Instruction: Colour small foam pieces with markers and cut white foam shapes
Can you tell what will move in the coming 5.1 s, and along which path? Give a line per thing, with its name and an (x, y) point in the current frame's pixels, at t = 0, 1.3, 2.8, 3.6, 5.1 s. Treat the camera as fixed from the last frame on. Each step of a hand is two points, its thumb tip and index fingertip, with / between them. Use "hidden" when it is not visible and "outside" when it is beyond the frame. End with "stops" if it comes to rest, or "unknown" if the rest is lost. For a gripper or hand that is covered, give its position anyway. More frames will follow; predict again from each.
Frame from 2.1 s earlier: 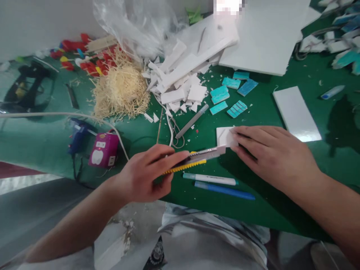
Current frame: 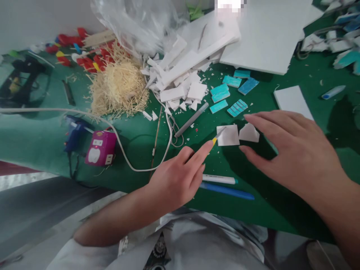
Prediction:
yellow utility knife: (213, 142) (196, 155) (206, 153) (199, 158) (207, 157)
small white foam rectangle: (228, 136) (223, 138) (222, 138) (221, 138) (222, 141)
left hand: (200, 165)/(212, 143) (182, 170)/(200, 150) (188, 169)/(202, 153) (180, 175)/(196, 158) (189, 174)/(205, 157)
right hand: (246, 139)/(241, 121) (233, 146)/(222, 131) (227, 145)/(222, 138) (227, 145)/(222, 139) (229, 146)/(220, 141)

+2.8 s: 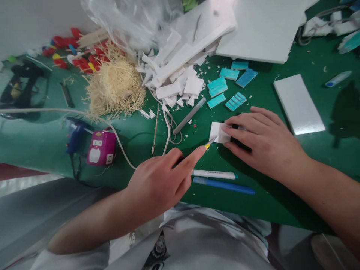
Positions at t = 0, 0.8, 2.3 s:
yellow utility knife: (205, 149) (197, 154) (205, 153)
left hand: (187, 165)/(201, 149) (178, 171)/(194, 154) (187, 170)/(203, 153)

